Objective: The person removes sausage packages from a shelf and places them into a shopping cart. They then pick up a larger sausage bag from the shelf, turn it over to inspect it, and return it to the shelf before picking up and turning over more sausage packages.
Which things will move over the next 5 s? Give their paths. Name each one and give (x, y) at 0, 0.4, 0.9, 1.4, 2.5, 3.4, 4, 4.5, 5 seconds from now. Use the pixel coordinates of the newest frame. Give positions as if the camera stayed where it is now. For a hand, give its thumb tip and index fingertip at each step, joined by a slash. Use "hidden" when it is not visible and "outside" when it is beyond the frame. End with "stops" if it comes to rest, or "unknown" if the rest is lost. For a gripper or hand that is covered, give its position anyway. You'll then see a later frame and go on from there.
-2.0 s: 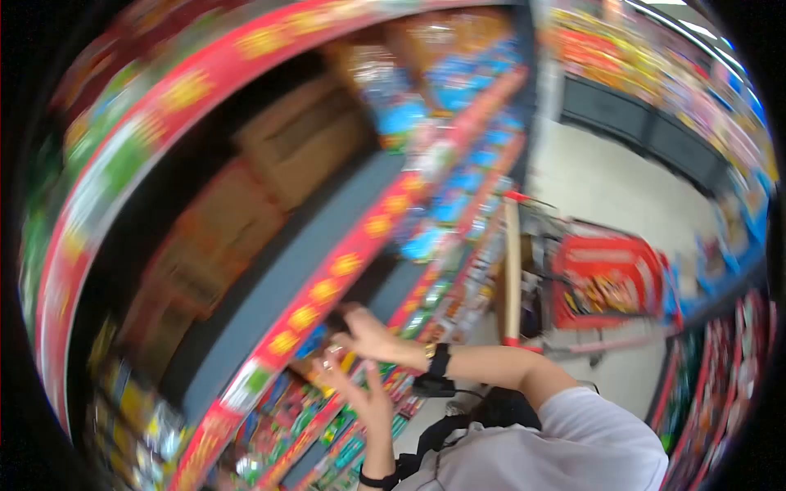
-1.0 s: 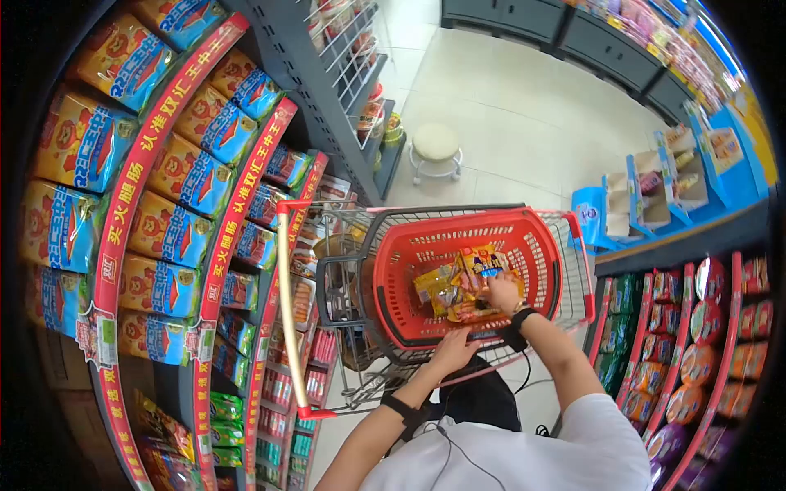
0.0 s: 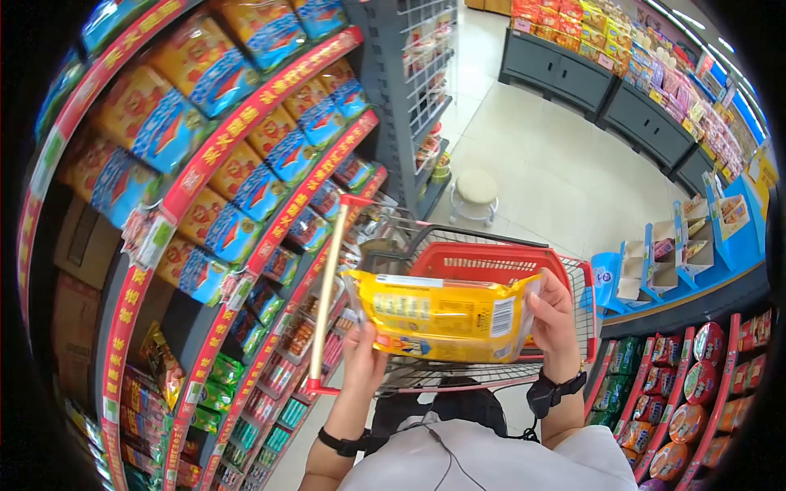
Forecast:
yellow sausage pack: (442, 317) (248, 375) (222, 379) (165, 387) (165, 376) (159, 371) stops
yellow sausage pack: hidden hidden hidden hidden hidden hidden (490, 318) (509, 301) (507, 302)
left hand: (362, 326)/(377, 317) (196, 356)/(200, 340) (175, 367)/(179, 356) (144, 399)/(144, 384) (154, 379)/(147, 376) (175, 384)/(158, 376) (428, 368)/(425, 338) (501, 344)/(499, 334) (488, 318)/(478, 311)
right hand: (528, 297)/(534, 294) (278, 415)/(268, 381) (221, 373)/(220, 379) (145, 363)/(156, 352) (152, 355)/(149, 347) (158, 360)/(157, 345) (426, 321)/(422, 319) (510, 311)/(506, 311) (520, 306)/(517, 308)

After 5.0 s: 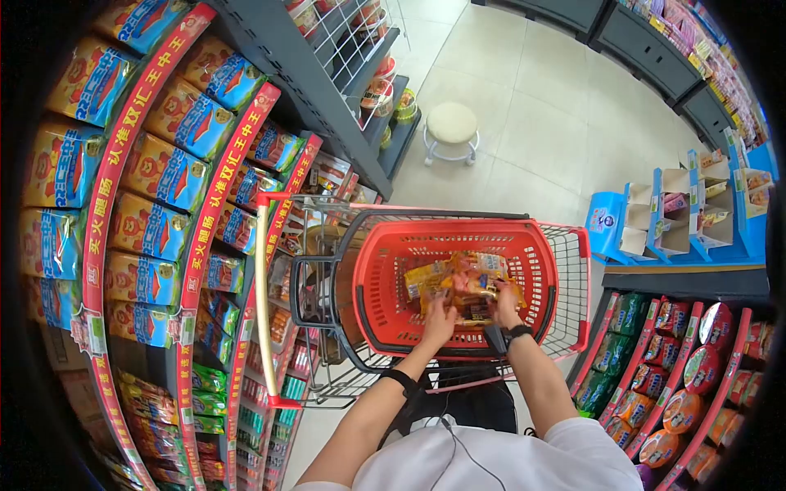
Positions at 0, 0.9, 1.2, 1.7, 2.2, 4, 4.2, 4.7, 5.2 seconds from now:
yellow sausage pack: (474, 292) (218, 440) (156, 469) (148, 477) (144, 477) (151, 480) (151, 480) (151, 480) (150, 457)
left hand: (454, 308)/(443, 298) (259, 412)/(255, 399) (195, 442)/(191, 432) (183, 457)/(176, 448) (185, 462)/(175, 452) (196, 468)/(185, 455) (195, 467)/(185, 456) (195, 467)/(185, 455) (186, 452)/(172, 436)
right hand: (498, 282)/(495, 283) (285, 418)/(289, 369) (198, 465)/(190, 405) (171, 470)/(169, 430) (166, 473)/(162, 435) (179, 479)/(171, 436) (179, 479)/(171, 436) (179, 479)/(169, 439) (177, 424)/(173, 398)

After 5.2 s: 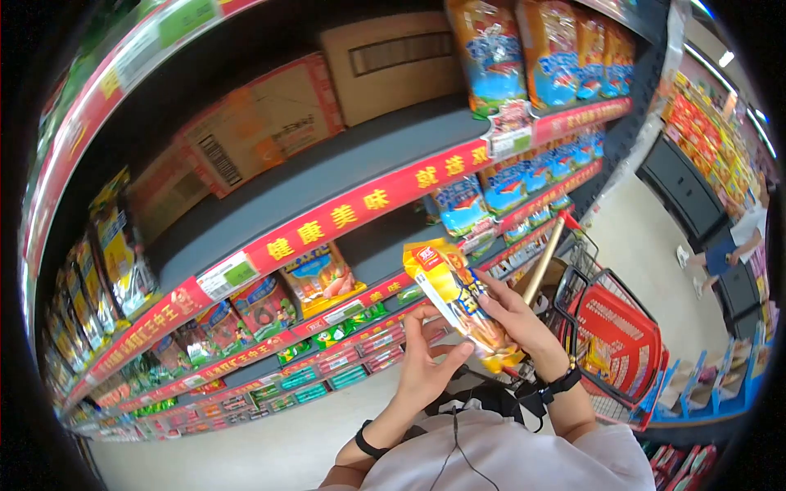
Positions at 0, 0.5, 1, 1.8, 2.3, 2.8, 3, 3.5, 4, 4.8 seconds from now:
yellow sausage pack: (319, 277) (319, 277) (331, 272) (530, 321) (503, 327) (484, 333) (485, 332) (494, 326) (492, 326) (458, 309)
yellow sausage pack: (462, 304) (344, 348) (304, 375) (479, 323) (454, 327) (437, 364) (441, 362) (454, 360) (453, 355) (406, 324)
left hand: (467, 341)/(437, 312) (353, 369)/(322, 353) (307, 400)/(281, 386) (469, 336)/(446, 303) (470, 349)/(428, 313) (447, 373)/(420, 344) (453, 380)/(416, 343) (440, 386)/(418, 334) (433, 377)/(416, 330) (430, 347)/(397, 316)
right hand: (480, 302)/(475, 276) (344, 270)/(346, 252) (336, 240)/(351, 220) (546, 299)/(510, 325) (526, 307)/(499, 309) (487, 309)/(462, 318) (487, 310)/(464, 320) (499, 302)/(476, 313) (496, 300)/(475, 311) (467, 290)/(450, 290)

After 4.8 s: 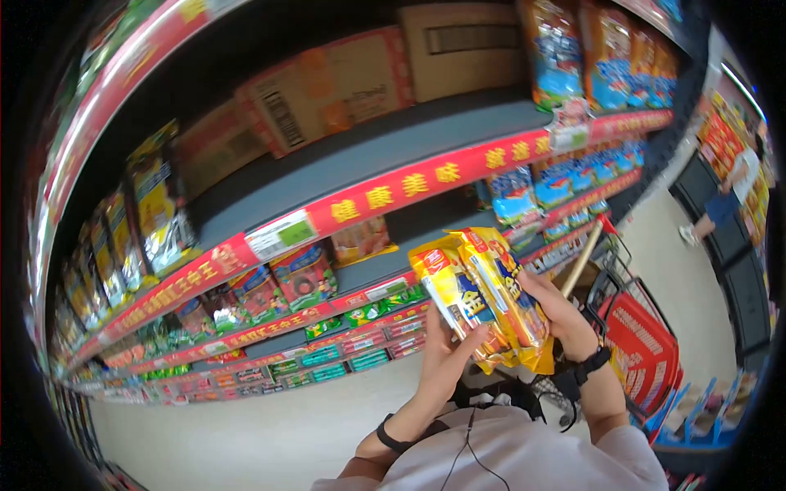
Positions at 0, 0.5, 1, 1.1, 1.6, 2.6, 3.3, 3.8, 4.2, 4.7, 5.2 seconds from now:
yellow sausage pack: (506, 295) (405, 258) (424, 230) (428, 224) (421, 227) (418, 207) stops
yellow sausage pack: (459, 302) (351, 264) (357, 254) (361, 253) (360, 254) (366, 242) stops
yellow sausage pack: hidden hidden hidden hidden hidden (651, 372) (635, 378) (678, 340) (571, 306) (530, 312) (536, 320)
left hand: (481, 327)/(449, 294) (366, 250)/(352, 233) (390, 253)/(368, 226) (399, 246)/(379, 224) (396, 242)/(374, 223) (640, 383)/(644, 363) (616, 384)/(605, 381) (655, 324)/(642, 306) (527, 305)/(522, 290) (498, 322)/(461, 272) (479, 318)/(496, 310)
right hand: (519, 274)/(500, 275) (404, 224)/(407, 216) (437, 190)/(445, 178) (442, 187)/(451, 176) (407, 189)/(410, 180) (636, 364)/(635, 363) (630, 396)/(629, 397) (684, 351)/(682, 353) (619, 304)/(606, 305) (580, 289)/(566, 281) (584, 246)/(552, 249)

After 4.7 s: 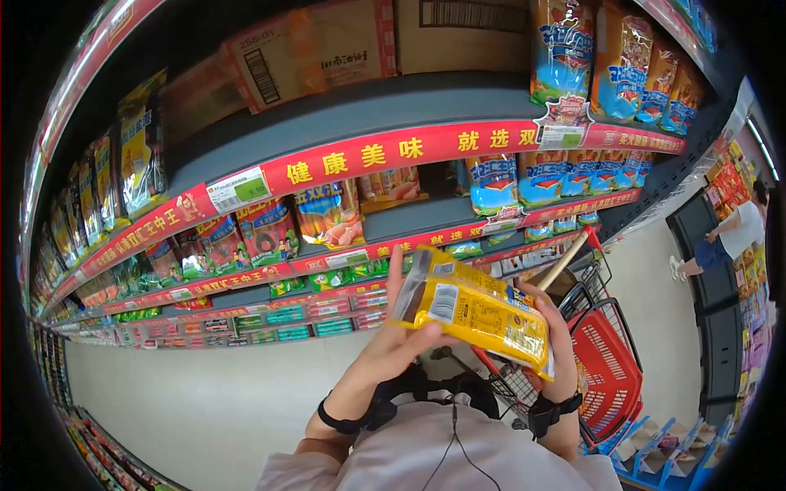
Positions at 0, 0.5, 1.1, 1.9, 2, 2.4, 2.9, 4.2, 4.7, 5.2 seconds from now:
yellow sausage pack: (476, 312) (481, 322) (465, 311) (447, 350) (447, 350) (446, 276) (391, 208) (391, 190) stops
left hand: (434, 316)/(409, 255) (427, 306)/(450, 302) (431, 310)/(439, 313) (392, 338)/(398, 300) (391, 334)/(402, 300) (423, 297)/(409, 261) (396, 233)/(378, 201) (592, 413)/(608, 385) (581, 414)/(578, 402) (583, 409)/(580, 400)
right hand: (542, 299)/(530, 286) (553, 254)/(517, 250) (484, 270)/(473, 252) (448, 337)/(425, 294) (447, 334)/(423, 296) (447, 230)/(450, 213) (399, 172)/(404, 155) (597, 382)/(591, 378) (550, 395)/(555, 390) (559, 401)/(569, 390)

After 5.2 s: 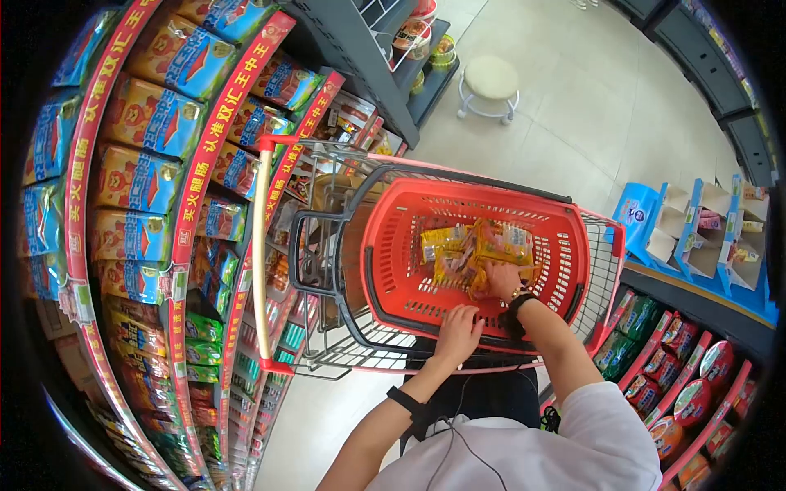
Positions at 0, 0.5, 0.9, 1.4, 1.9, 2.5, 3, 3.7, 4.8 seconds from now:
yellow sausage pack: (501, 275) (460, 288) (216, 364) (166, 401) (167, 408) (179, 399) (167, 398) (165, 408) (161, 412)
left hand: (481, 321)/(473, 307) (370, 324)/(375, 308) (245, 379)/(232, 347) (167, 393)/(164, 376) (155, 399)/(158, 383) unknown
right hand: (484, 287)/(491, 264) (486, 292)/(499, 268) (245, 389)/(237, 347) (200, 432)/(192, 391) (193, 424)/(190, 400) (196, 416)/(197, 397) (177, 438)/(165, 413) (190, 418)/(198, 415) (200, 440)/(209, 442)

